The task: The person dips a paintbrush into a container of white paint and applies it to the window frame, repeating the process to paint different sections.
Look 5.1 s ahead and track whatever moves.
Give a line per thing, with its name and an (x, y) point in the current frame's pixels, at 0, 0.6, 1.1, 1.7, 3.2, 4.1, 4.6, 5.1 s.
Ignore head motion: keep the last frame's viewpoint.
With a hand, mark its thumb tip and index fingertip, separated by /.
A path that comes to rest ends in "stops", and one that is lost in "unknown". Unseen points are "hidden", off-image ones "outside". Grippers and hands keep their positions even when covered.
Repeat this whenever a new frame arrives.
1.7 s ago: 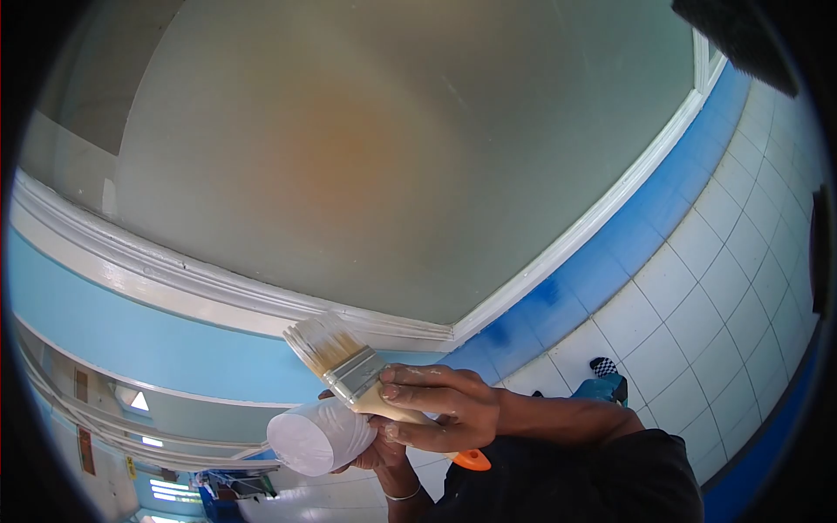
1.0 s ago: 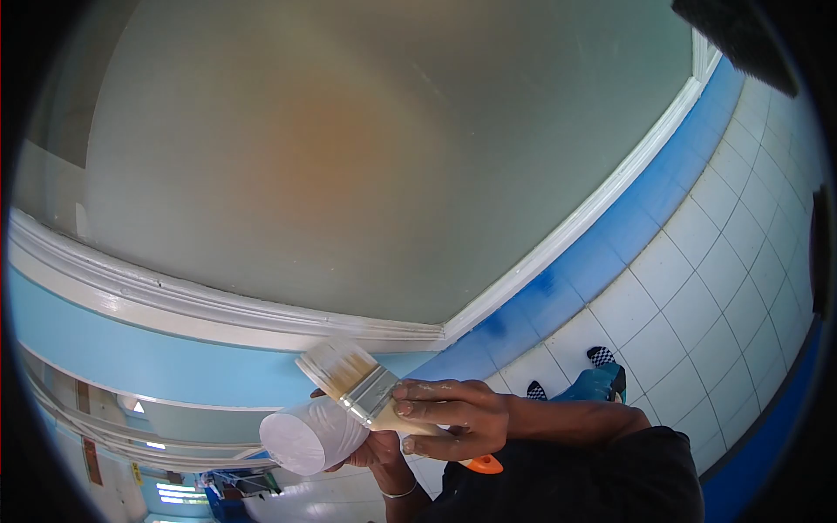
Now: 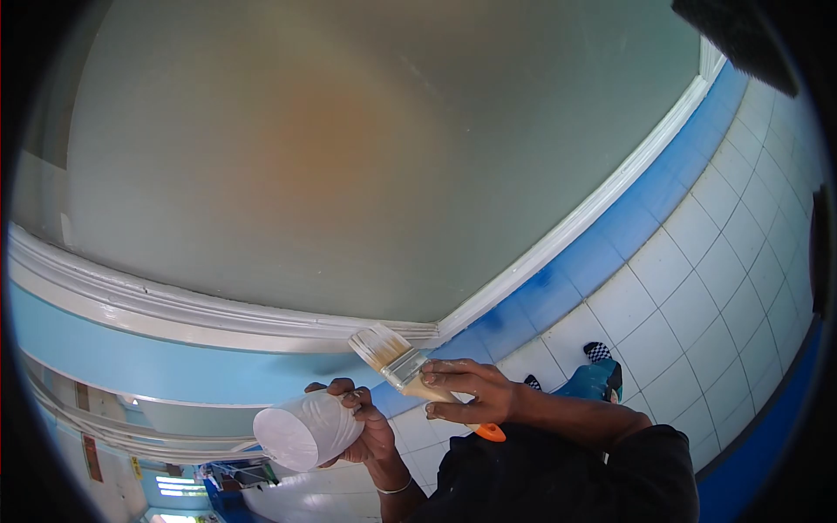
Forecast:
wooden paintbrush with orange tip: (418, 382) (435, 407) (338, 471) (369, 451) (530, 372) (479, 373) (467, 375) (464, 384)
white plastic paint cup: (306, 430) (352, 430) (401, 428) (400, 425) (369, 424) (352, 426) stops
left hand: (324, 468)/(307, 387) (343, 438)/(342, 391) (383, 431)/(379, 391) (385, 423)/(379, 385) (370, 450)/(370, 386) (359, 451)/(354, 390) stops
right hand: (430, 415)/(429, 406) (458, 435)/(469, 407) (350, 483)/(326, 473) (386, 461)/(360, 448) (543, 377)/(555, 364) (469, 381)/(484, 368) (457, 384)/(467, 369) (456, 397)/(464, 383)

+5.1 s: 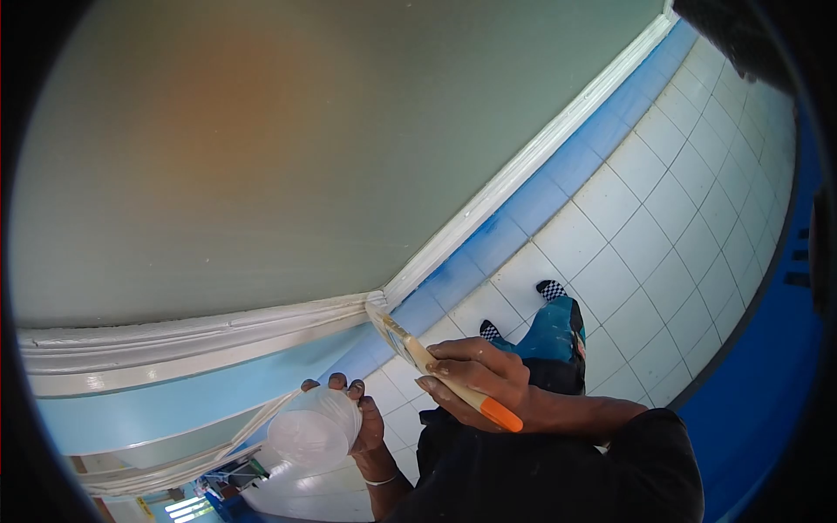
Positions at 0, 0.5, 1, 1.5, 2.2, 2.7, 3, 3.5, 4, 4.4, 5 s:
wooden paintbrush with orange tip: (434, 363) (438, 351) (430, 360) (446, 347) (447, 346) (443, 347) (435, 347) (423, 353) (416, 359) (410, 364) (401, 370)
right hand: (427, 380)/(434, 363) (430, 366)/(438, 346) (424, 382)/(434, 359) (438, 368)/(451, 347) (439, 367)/(447, 343) (432, 370)/(444, 345) (422, 369)/(433, 346) (411, 377)/(419, 354) (403, 386)/(414, 362) (399, 394)/(407, 369) (392, 401)/(396, 371)

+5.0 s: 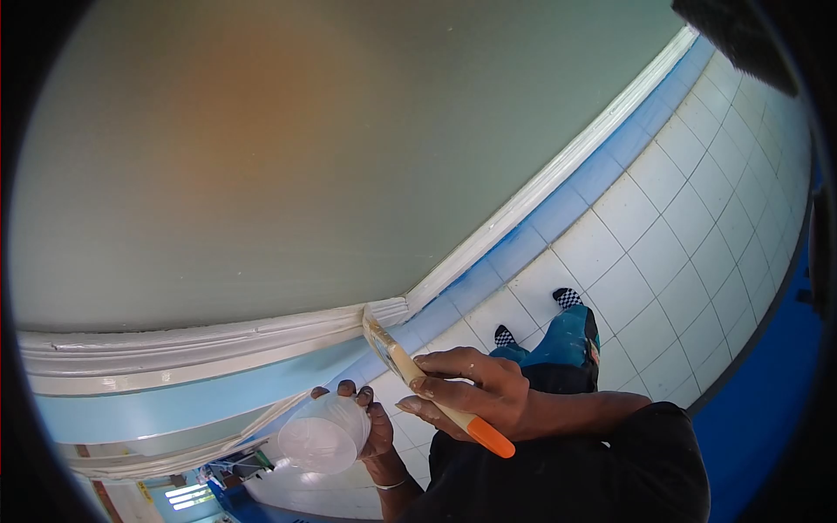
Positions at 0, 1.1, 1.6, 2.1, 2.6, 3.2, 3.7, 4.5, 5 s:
wooden paintbrush with orange tip: (422, 380) (396, 398) (389, 405) (390, 441) (353, 434) (348, 419) (368, 398) (396, 380) (413, 369)
white plastic paint cup: (323, 435) (321, 436) (321, 437) (317, 445) (317, 460) (321, 458) (327, 448) (330, 442) (333, 442)
left hand: (339, 462)/(317, 389) (325, 443)/(316, 393) (325, 444)/(316, 392) (333, 454)/(326, 402) (345, 465)/(338, 413) (343, 463)/(336, 407) (341, 456)/(334, 401) (334, 441)/(320, 399) (349, 471)/(322, 395)
right hand: (411, 409)/(418, 382) (387, 440)/(390, 402) (377, 444)/(379, 413) (406, 470)/(407, 462) (391, 476)/(387, 464) (378, 455)/(378, 447) (398, 440)/(401, 423) (422, 417)/(422, 405) (436, 406)/(438, 394)

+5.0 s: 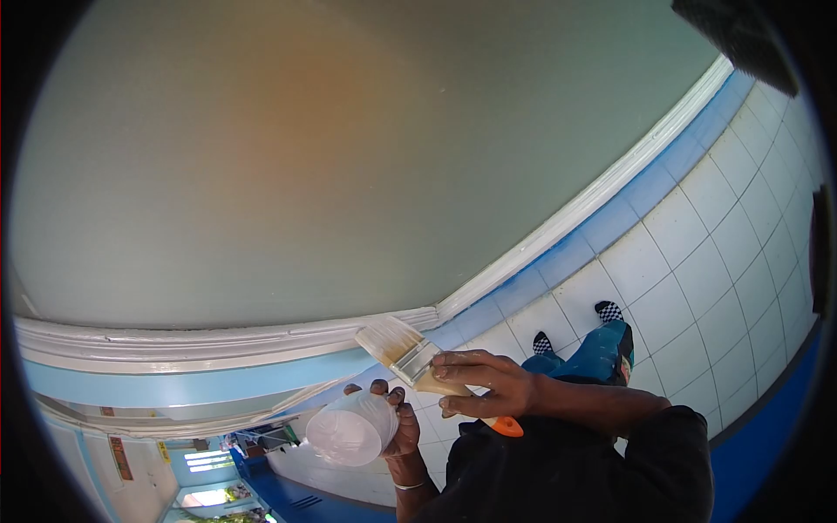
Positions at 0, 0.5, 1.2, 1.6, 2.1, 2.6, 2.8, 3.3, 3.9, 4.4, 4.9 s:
wooden paintbrush with orange tip: (430, 375) (489, 375) (370, 392) (363, 389) (400, 377) (424, 368) (431, 366) (452, 359) (469, 355) (485, 352) (488, 357)
white plastic paint cup: (352, 429) (343, 432) (330, 447) (331, 453) (335, 453) (335, 451) (336, 448) (340, 448) stops
left hand: (361, 456)/(349, 386) (357, 463)/(341, 392) (335, 466)/(326, 413) (343, 480)/(328, 418) (348, 479)/(332, 417) (351, 478)/(333, 413) (352, 478)/(334, 412) (356, 478)/(337, 411) stops
right hand: (447, 412)/(448, 401) (504, 396)/(516, 373) (412, 417)/(394, 396) (415, 412)/(396, 391) (445, 395)/(429, 378) (466, 383)/(450, 367) (471, 380)/(456, 366) (489, 368)/(474, 355) (503, 362)/(492, 350) (518, 355)/(506, 347) (521, 361)/(511, 351)

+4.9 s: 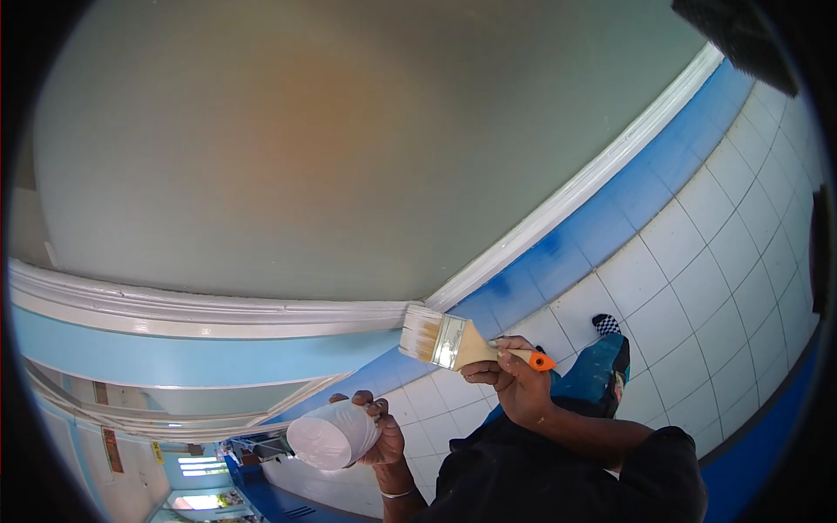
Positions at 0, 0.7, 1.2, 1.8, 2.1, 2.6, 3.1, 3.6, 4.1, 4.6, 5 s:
wooden paintbrush with orange tip: (472, 346) (385, 405) outside outside outside (349, 521) outside (304, 495) (134, 467) (89, 440) (151, 458)
white plastic paint cup: (332, 435) (375, 424) (384, 436) (410, 481) (395, 490) (385, 488) (384, 482) (382, 430) (311, 428) (263, 454) (299, 453)
left hand: (341, 458)/(332, 398) (372, 456)/(373, 397) (364, 462)/(374, 406) (396, 500)/(393, 441) (387, 509)/(379, 452) (380, 508)/(366, 450) (377, 504)/(367, 443) (369, 459)/(366, 400) (310, 475)/(304, 393) (266, 488)/(253, 418) (289, 479)/(286, 412)
right hand: (504, 352)/(494, 342) (392, 430)/(398, 357) outside/(194, 515) outside outside outside/(342, 517) outside/(338, 519) (290, 494)/(282, 478) (106, 470)/(85, 438) unknown

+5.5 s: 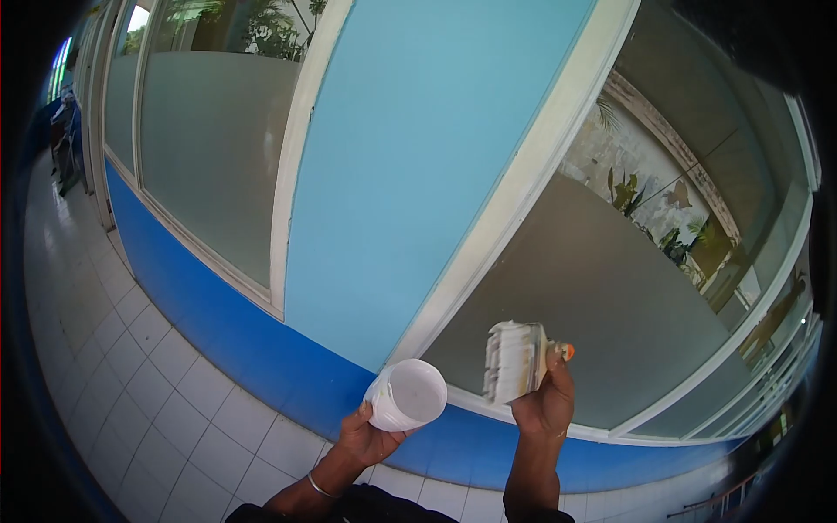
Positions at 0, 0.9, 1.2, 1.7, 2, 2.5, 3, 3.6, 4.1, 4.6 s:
wooden paintbrush with orange tip: (536, 356) (543, 307) (503, 295) (512, 307) (489, 296) (488, 295) (479, 310) (484, 351) (412, 379) (407, 377)
white plastic paint cup: (405, 396) (375, 407) (353, 416) (341, 414) (340, 416) (335, 418) (334, 418) (323, 416) (314, 412) (310, 410)
left hand: (363, 400)/(404, 376) (337, 410)/(376, 391) (317, 419)/(355, 400) (303, 417)/(342, 398) (302, 419)/(340, 400) (297, 421)/(335, 402) (296, 420)/(334, 402) (285, 419)/(324, 400) (277, 415)/(315, 399) (273, 414)/(311, 396)
right hand: (559, 349)/(548, 330) (545, 307)/(571, 299) (494, 299)/(516, 283) (507, 312)/(534, 297) (485, 302)/(499, 293) (479, 300)/(494, 287) (471, 315)/(486, 299) (476, 353)/(510, 339) (405, 381)/(415, 375) (402, 378)/(410, 374)

